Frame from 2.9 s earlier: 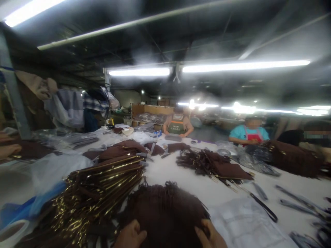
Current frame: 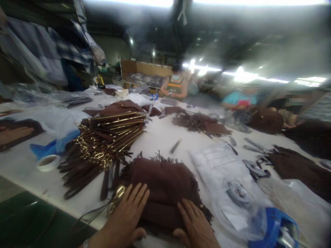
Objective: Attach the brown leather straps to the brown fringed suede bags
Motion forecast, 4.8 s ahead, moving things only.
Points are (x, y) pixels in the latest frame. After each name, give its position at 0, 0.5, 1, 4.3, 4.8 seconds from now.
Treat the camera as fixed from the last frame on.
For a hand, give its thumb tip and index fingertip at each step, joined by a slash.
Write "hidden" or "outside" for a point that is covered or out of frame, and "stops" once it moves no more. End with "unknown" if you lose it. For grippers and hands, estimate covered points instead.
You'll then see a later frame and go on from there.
brown fringed suede bag: (161, 183) (171, 164) stops
small brown leather pull tab: (175, 146) (176, 145) (189, 136) (186, 138) (186, 138)
left hand: (143, 230)/(152, 195) (150, 194)/(162, 190) unknown
right hand: (177, 228)/(179, 207) (177, 153)/(174, 149) (185, 140)/(186, 139) (168, 197)/(170, 180) unknown

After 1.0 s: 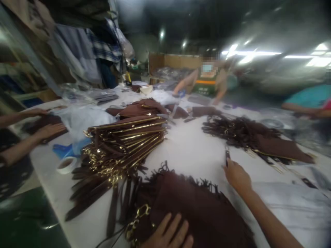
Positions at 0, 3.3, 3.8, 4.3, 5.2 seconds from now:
small brown leather pull tab: (228, 156) (221, 156) stops
right hand: (223, 166)/(224, 162) outside unknown

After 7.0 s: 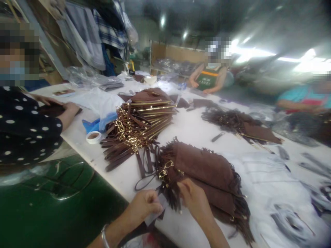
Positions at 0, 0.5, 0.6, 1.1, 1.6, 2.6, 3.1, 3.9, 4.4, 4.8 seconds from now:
brown fringed suede bag: (201, 164) (201, 164) (201, 164) (201, 164) (201, 164) (201, 164) (201, 164) (205, 165) (194, 173) (195, 174)
small clear plastic sleeve: (157, 209) (160, 195) (160, 194) (158, 193) (159, 192) (166, 193) (167, 201) (180, 190) (160, 219) (169, 209)
left hand: (163, 208)/(156, 207) (158, 200)/(154, 201) (156, 199)/(153, 201) (154, 194)/(153, 197) (157, 194)/(153, 197) (164, 193)/(160, 197) (173, 196)/(167, 200) (186, 182)/(184, 184) (167, 199)/(165, 214) (173, 195)/(174, 207)
right hand: (181, 184)/(181, 191) (175, 178)/(173, 190) (175, 178)/(173, 189) (174, 176)/(172, 190) (177, 182)/(177, 194) (178, 182)/(177, 193) (180, 183)/(178, 192) (199, 182)/(194, 177) (196, 199)/(193, 192) (181, 206)/(176, 214)

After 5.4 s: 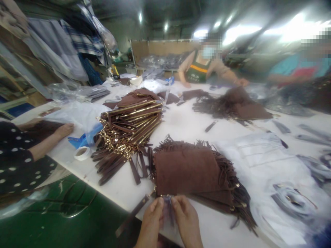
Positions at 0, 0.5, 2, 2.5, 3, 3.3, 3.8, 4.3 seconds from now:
small clear plastic sleeve: (167, 211) (168, 207) hidden hidden (163, 220) (164, 216) hidden hidden
right hand: (173, 198)/(171, 205) (173, 197)/(171, 202) outside outside (200, 229)/(199, 231) (172, 204)/(170, 213) (176, 202)/(171, 205) (179, 200)/(171, 202)

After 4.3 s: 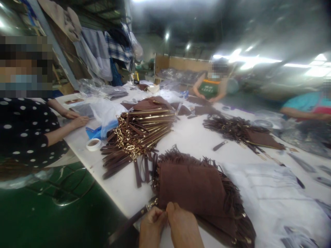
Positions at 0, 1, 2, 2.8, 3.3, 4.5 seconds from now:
small clear plastic sleeve: hidden (168, 234) (169, 227) (167, 240) (171, 243) (178, 243)
left hand: (168, 211)/(164, 220) (168, 213)/(167, 221) (170, 215)/(168, 223) (171, 220)/(167, 222) (174, 223)/(172, 221) (179, 225)/(177, 224)
right hand: (178, 215)/(170, 215) (174, 219)/(173, 222) (173, 226)/(169, 219) (173, 227)/(166, 222) (178, 231)/(174, 222) (183, 235)/(179, 221)

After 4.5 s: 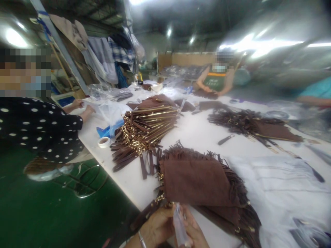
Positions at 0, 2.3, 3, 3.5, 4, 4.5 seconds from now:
small clear plastic sleeve: (179, 226) hidden (172, 196) stops
left hand: (181, 210)/(179, 210) (208, 213)/(210, 204) outside outside outside outside
right hand: (182, 217)/(180, 207) outside outside outside outside outside

